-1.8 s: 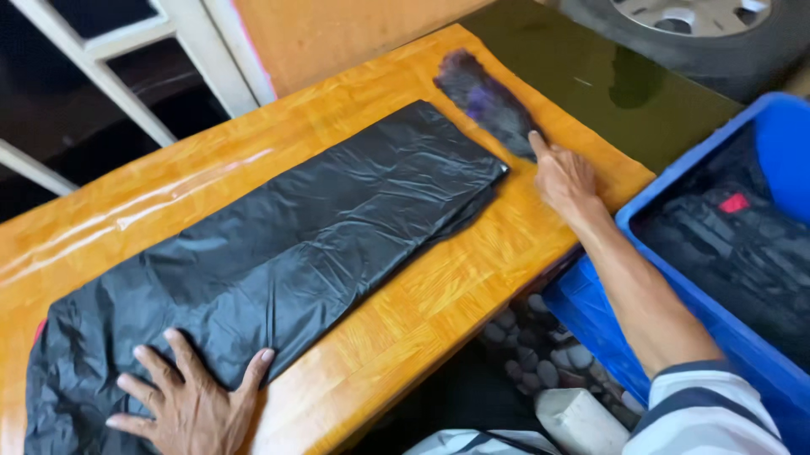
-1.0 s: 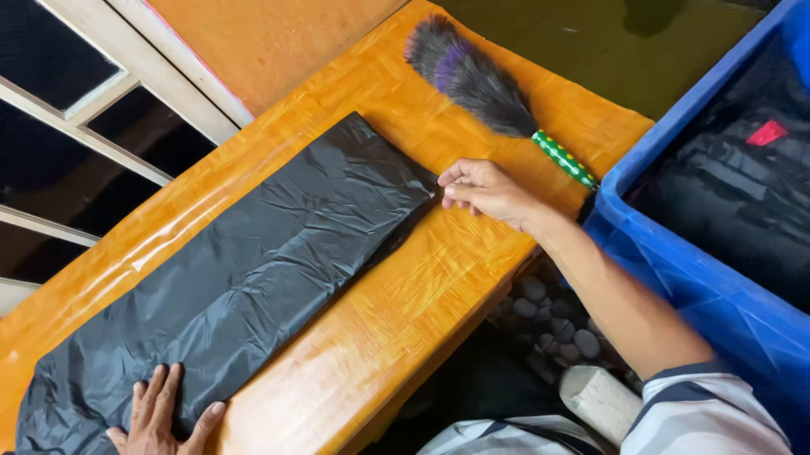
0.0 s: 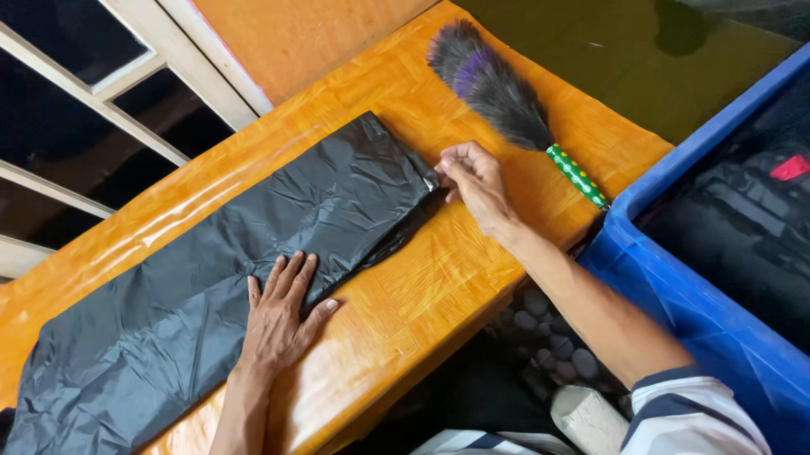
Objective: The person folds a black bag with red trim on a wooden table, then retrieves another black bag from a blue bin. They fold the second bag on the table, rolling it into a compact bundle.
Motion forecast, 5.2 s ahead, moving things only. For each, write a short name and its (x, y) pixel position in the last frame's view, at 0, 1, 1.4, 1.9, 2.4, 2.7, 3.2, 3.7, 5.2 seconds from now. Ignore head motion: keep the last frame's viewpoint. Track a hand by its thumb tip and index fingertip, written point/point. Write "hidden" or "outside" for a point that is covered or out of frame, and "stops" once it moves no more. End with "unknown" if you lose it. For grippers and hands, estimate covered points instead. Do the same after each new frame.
long black bag with red trim: (228, 284) (208, 288) (217, 285) (223, 286) (215, 279) (210, 282) (188, 287) (203, 283) (206, 297)
left hand: (336, 304)/(315, 256) (424, 199)/(418, 173) (421, 202)/(416, 180) (425, 202)/(413, 181) (420, 194)/(414, 203) (418, 190)/(409, 189) (379, 160)/(377, 157) (377, 173)/(340, 123) (221, 161)/(187, 121)
right hand: (441, 163)/(440, 158) (430, 193)/(428, 167) (433, 182)/(432, 168) (445, 181)/(444, 165) (425, 170)/(426, 178) (425, 184)/(424, 182) (436, 153)/(435, 142) (429, 185)/(429, 177) (355, 144)/(354, 131)

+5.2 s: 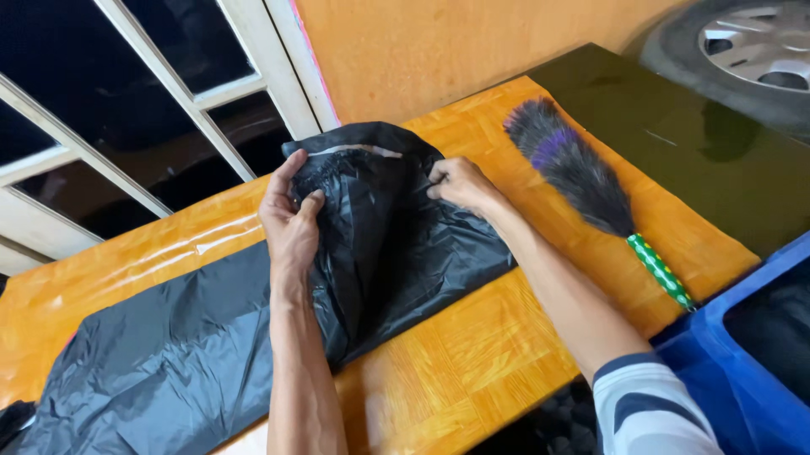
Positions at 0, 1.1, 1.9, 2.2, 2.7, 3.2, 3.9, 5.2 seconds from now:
long black bag with red trim: (259, 322) (284, 311) (290, 308) (284, 303) (287, 301) (282, 311) (274, 310) (291, 307)
left hand: (314, 193)/(295, 151) (265, 182)/(267, 138) (293, 176)/(295, 136) (300, 177)/(303, 142) (312, 175)/(319, 145) (370, 181)/(351, 141) (426, 198)/(415, 187) (452, 203)/(440, 208)
right hand: (428, 196)/(427, 182) (443, 174)/(449, 168) (422, 160)/(432, 149) (379, 157)/(377, 149) (394, 156)/(401, 144) (426, 153)/(426, 146) (457, 139)/(447, 156) (468, 176)/(475, 165)

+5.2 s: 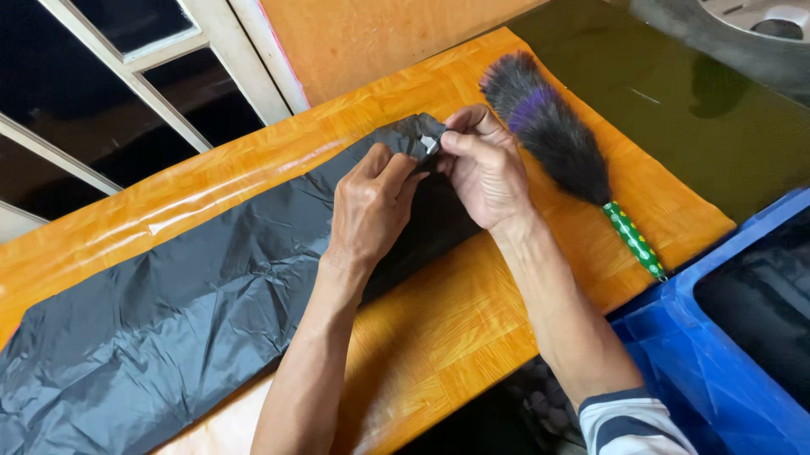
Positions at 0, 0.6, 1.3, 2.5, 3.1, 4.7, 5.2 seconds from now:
long black bag with red trim: (247, 291) (249, 296) (237, 290) (275, 275) (271, 281) (263, 282) (254, 346)
left hand: (422, 170)/(409, 175) (429, 208)/(402, 166) (443, 271)/(420, 255) (440, 265)/(438, 264) (148, 355)/(146, 355) (71, 376)/(49, 392) outside
right hand: (440, 139)/(448, 125) (425, 154)/(409, 148) (480, 213)/(472, 204) (484, 259)/(470, 228) (490, 246)/(472, 235) (492, 270)/(476, 252) (522, 247)/(509, 243)

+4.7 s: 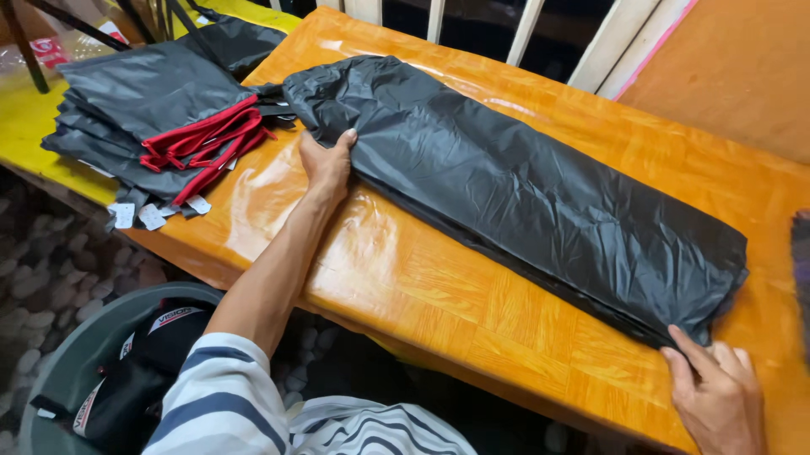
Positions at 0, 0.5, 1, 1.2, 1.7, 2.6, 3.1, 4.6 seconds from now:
long black bag with red trim: (506, 190) (502, 223) (519, 236) (498, 254) (476, 254) (487, 246) (476, 252) (464, 262)
left hand: (351, 132)/(331, 129) (325, 97)/(260, 33) (367, 61)/(362, 89) (388, 100)/(378, 121) (508, 185)/(478, 169) (481, 177)/(465, 181) (479, 174)/(464, 178) (473, 168)/(466, 171)
right hand: (669, 354)/(674, 329) (745, 366)/(740, 351) unknown

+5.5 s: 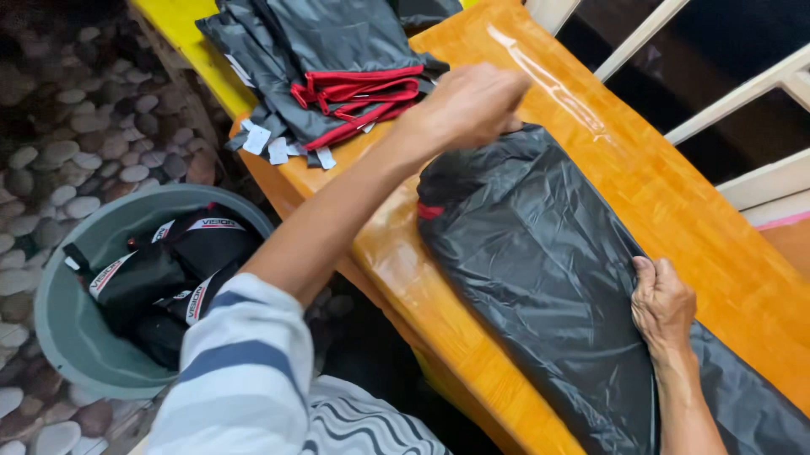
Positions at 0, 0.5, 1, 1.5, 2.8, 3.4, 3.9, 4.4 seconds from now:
long black bag with red trim: (614, 329) (616, 336) (613, 340) (619, 337) (637, 347) (637, 340) stops
left hand: (519, 127)/(520, 106) (446, 235)/(447, 232) (464, 250)/(459, 251) (442, 215)/(454, 215) (496, 177)/(484, 188) (536, 164)/(524, 171) (541, 149)/(543, 142) (559, 177)/(566, 152)

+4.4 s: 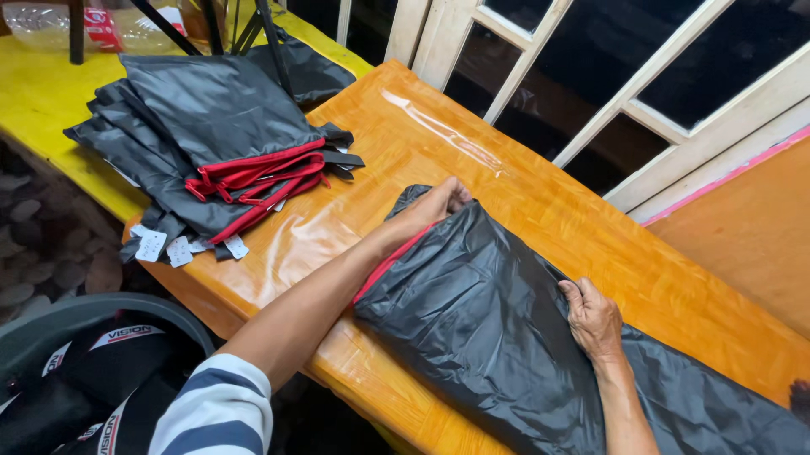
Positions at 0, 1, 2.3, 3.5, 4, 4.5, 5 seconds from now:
long black bag with red trim: (576, 354) (570, 361) (568, 354) (567, 364) (574, 372) (561, 369) (562, 370)
left hand: (470, 220)/(471, 196) (435, 189)/(453, 177) (454, 185)/(453, 183) (439, 206)/(446, 193) (410, 258)/(407, 232) (338, 279)/(344, 262) (333, 277)/(338, 265)

